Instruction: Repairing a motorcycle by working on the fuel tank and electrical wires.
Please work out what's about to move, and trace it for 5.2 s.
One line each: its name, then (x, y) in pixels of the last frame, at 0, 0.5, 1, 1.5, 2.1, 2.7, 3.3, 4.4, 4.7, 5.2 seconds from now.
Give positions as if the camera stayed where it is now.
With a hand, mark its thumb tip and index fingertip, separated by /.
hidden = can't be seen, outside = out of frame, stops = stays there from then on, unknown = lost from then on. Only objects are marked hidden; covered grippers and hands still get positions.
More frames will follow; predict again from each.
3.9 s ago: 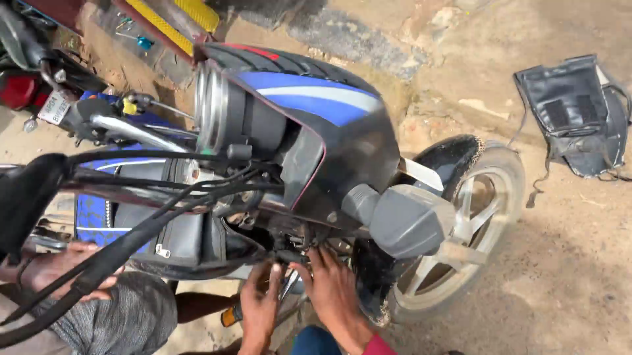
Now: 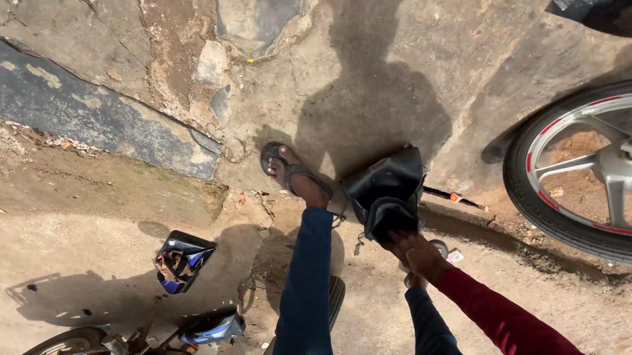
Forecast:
black leather fuel tank cover: (385, 192) (486, 314) (487, 289) (465, 276) outside outside outside outside outside outside
left hand: (266, 338)/(241, 311) (464, 330)/(460, 314) outside outside outside outside outside unknown
right hand: (399, 250)/(380, 238) outside outside outside outside outside unknown

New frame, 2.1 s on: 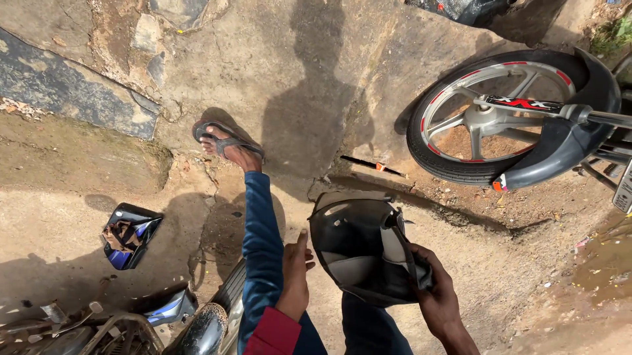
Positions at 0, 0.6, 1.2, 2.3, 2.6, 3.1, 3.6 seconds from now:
black leather fuel tank cover: (363, 248) (431, 251) (283, 230) outside outside outside outside
left hand: (302, 233)/(306, 249) (403, 216)/(401, 188) (314, 331)/(304, 314) unknown
right hand: (410, 277)/(409, 248) (500, 347)/(503, 307) outside/(568, 157) outside outside outside outside

